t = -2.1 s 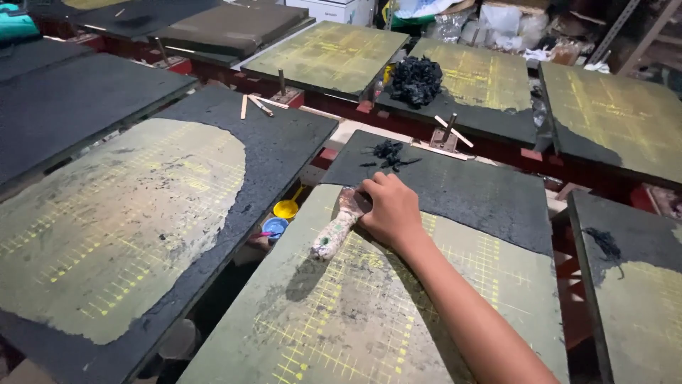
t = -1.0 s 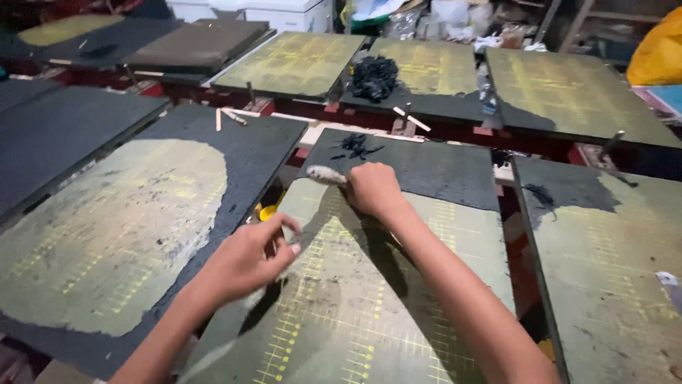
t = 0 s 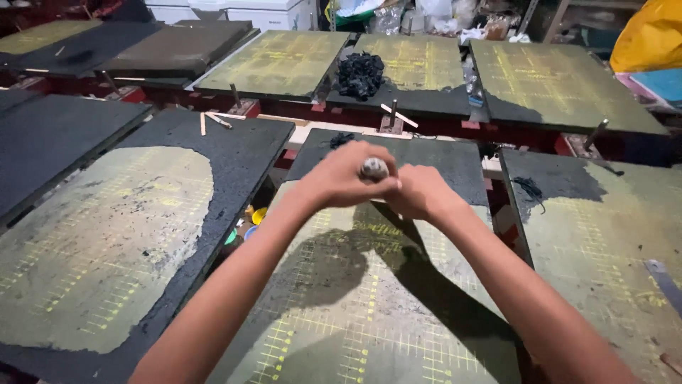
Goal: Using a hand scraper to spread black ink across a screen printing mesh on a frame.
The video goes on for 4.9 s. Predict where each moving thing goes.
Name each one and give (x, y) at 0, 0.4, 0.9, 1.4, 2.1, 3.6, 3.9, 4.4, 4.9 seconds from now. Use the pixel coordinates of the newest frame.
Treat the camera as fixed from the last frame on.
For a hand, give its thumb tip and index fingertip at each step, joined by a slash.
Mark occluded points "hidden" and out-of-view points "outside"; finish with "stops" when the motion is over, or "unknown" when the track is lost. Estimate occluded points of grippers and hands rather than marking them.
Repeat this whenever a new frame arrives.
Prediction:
hand scraper with white paint-stained handle: (374, 172) (388, 165) (389, 180) (407, 188) (413, 218) (461, 186) (471, 166) (475, 193) (469, 205)
left hand: (398, 184)/(395, 186) (410, 174)/(398, 178) (414, 183)/(393, 192) (428, 205)/(416, 211) (439, 231)/(432, 227) (488, 197)/(465, 205) (503, 186)/(478, 193) (505, 204)/(485, 213) (503, 219)/(480, 224)
right hand: (392, 200)/(403, 203) (397, 189)/(399, 194) (401, 191)/(412, 197) (427, 200)/(438, 207) (427, 219)/(429, 212) (473, 197)/(481, 206) (463, 197)/(479, 187) (475, 197)/(489, 210) (484, 209)/(488, 219)

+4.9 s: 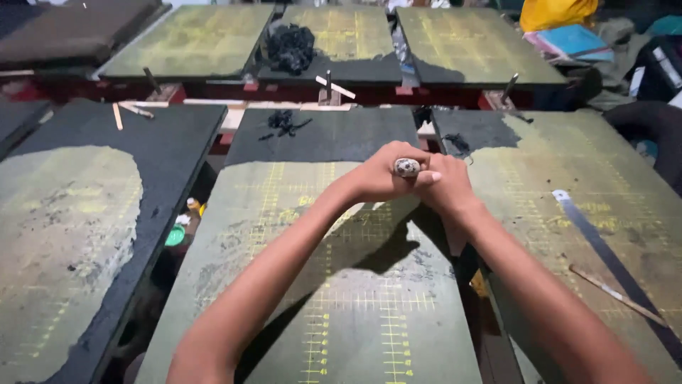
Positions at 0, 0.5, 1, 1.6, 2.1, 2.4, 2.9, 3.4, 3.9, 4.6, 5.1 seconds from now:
hand scraper with white paint-stained handle: (407, 169) (431, 148) (425, 162) (414, 167) (372, 144) (324, 153) (323, 139) (307, 142) (278, 163) (256, 183) (261, 167)
left hand: (435, 177)/(416, 184) (449, 164)/(436, 171) (439, 170)/(439, 176) (426, 186)/(424, 180) (398, 161)/(375, 168) (347, 161)/(328, 170) (345, 154)/(325, 163) (331, 152)/(309, 164) (302, 170)/(286, 179) (276, 188)/(261, 194) (278, 177)/(263, 186)
right hand: (421, 171)/(427, 180) (425, 161)/(437, 168) (419, 165)/(434, 170) (416, 177)/(426, 165) (380, 169)/(389, 167) (346, 171)/(352, 166) (333, 165)/(342, 156) (331, 161)/(337, 164) (303, 172)/(312, 169) (283, 176)/(289, 175) (282, 176)/(293, 176)

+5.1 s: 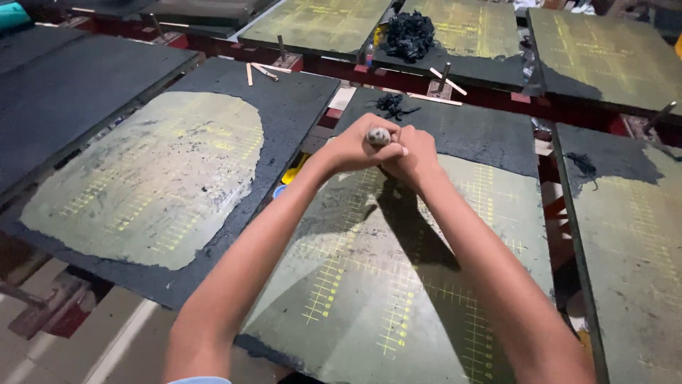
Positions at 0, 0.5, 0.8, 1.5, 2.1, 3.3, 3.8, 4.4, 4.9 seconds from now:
hand scraper with white paint-stained handle: (378, 139) (350, 132) (354, 117) (336, 134) (343, 130) (435, 148) (453, 154) (448, 143) (438, 163)
left hand: (402, 149)/(387, 154) (379, 139)/(364, 144) (380, 129)/(367, 136) (358, 140)/(344, 142) (373, 136)/(357, 141) (462, 160)/(441, 164) (476, 172)/(459, 176) (474, 156)/(458, 160) (463, 178)/(449, 178)
right hand: (388, 153)/(397, 156) (370, 144)/(376, 147) (371, 137)/(377, 139) (351, 137)/(354, 139) (362, 139)/(364, 145) (447, 163)/(455, 176) (451, 164)/(470, 172) (450, 162)/(454, 157) (450, 172)/(457, 171)

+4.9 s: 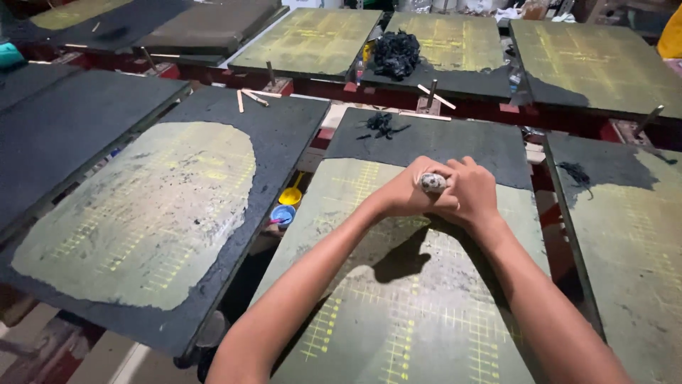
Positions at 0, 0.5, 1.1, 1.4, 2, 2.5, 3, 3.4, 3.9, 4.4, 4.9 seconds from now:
hand scraper with white paint-stained handle: (432, 183) (438, 180) (426, 182) (435, 202) (431, 212) (429, 215) (426, 204) (434, 204) (432, 205) (438, 212) (440, 212)
left hand: (457, 201)/(442, 202) (451, 199)/(445, 196) (458, 201)/(438, 197) (472, 213)/(452, 207) (462, 204)/(448, 207) (459, 205)/(446, 213) (459, 199)/(447, 205) (462, 199)/(453, 203) (462, 198)/(453, 203) (463, 201)/(451, 205) (460, 203)/(449, 206)
right hand: (444, 190)/(451, 188) (451, 184)/(446, 181) (434, 183)/(442, 184) (429, 190)/(431, 177) (428, 182)/(442, 186) (436, 181)/(444, 185) (436, 179)/(446, 182) (436, 177)/(445, 176) (435, 177)/(447, 179) (434, 177)/(445, 179) (431, 177)/(440, 177)

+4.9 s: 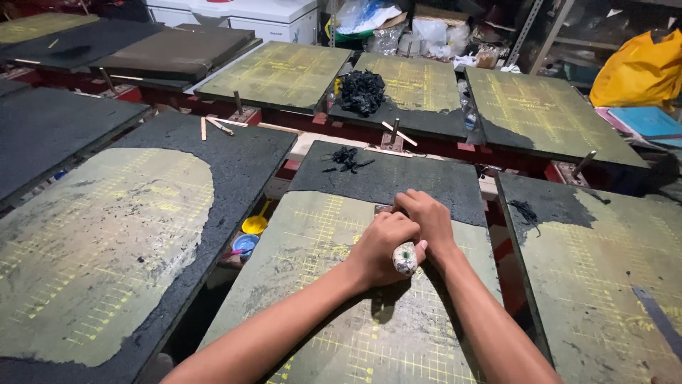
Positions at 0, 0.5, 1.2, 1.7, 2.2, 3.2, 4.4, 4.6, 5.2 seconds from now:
hand scraper with white paint-stained handle: (403, 252) (403, 252) (401, 232) (407, 233) (407, 248) (472, 285) (466, 274) (470, 274) (450, 251)
left hand: (421, 244)/(410, 247) (420, 244)/(409, 245) (428, 236)/(415, 236) (438, 236)/(428, 239) (447, 248)/(434, 254) (507, 294)/(491, 281) (490, 269)/(481, 253) (494, 270)/(482, 257) (487, 242)/(449, 227)
right hand: (393, 215)/(402, 215) (393, 216)/(400, 214) (401, 211)/(411, 214) (417, 223)/(429, 226) (417, 219)/(428, 217) (462, 231)/(454, 223) (464, 233)/(454, 215) (458, 232)/(454, 211) (466, 243)/(466, 236)

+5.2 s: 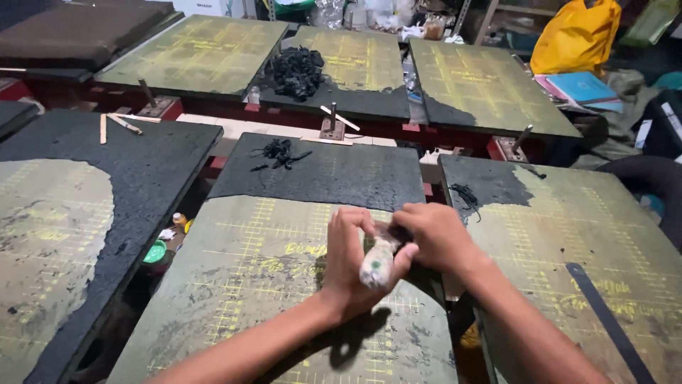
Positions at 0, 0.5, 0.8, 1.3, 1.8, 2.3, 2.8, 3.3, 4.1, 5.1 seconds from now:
hand scraper with white paint-stained handle: (380, 254) (414, 258) (417, 250) (421, 252) (425, 259) (429, 266) (435, 268) (431, 258) stops
left hand: (411, 249)/(370, 234) (445, 301)/(422, 271) (433, 289)/(431, 262) (424, 276)/(438, 259) (421, 281)/(434, 271) (430, 289)/(442, 279) (437, 302)/(453, 282) (430, 294)/(448, 264) (416, 289)/(441, 260) (424, 296)/(438, 254)
right hand: (402, 238)/(401, 231) (422, 230)/(418, 223) (427, 225)/(423, 224) (429, 223)/(434, 228) (428, 224)/(423, 225) (415, 224)/(433, 232) (411, 234)/(448, 242) (450, 228)/(438, 229) (448, 224)/(438, 234) (443, 225)/(424, 215)

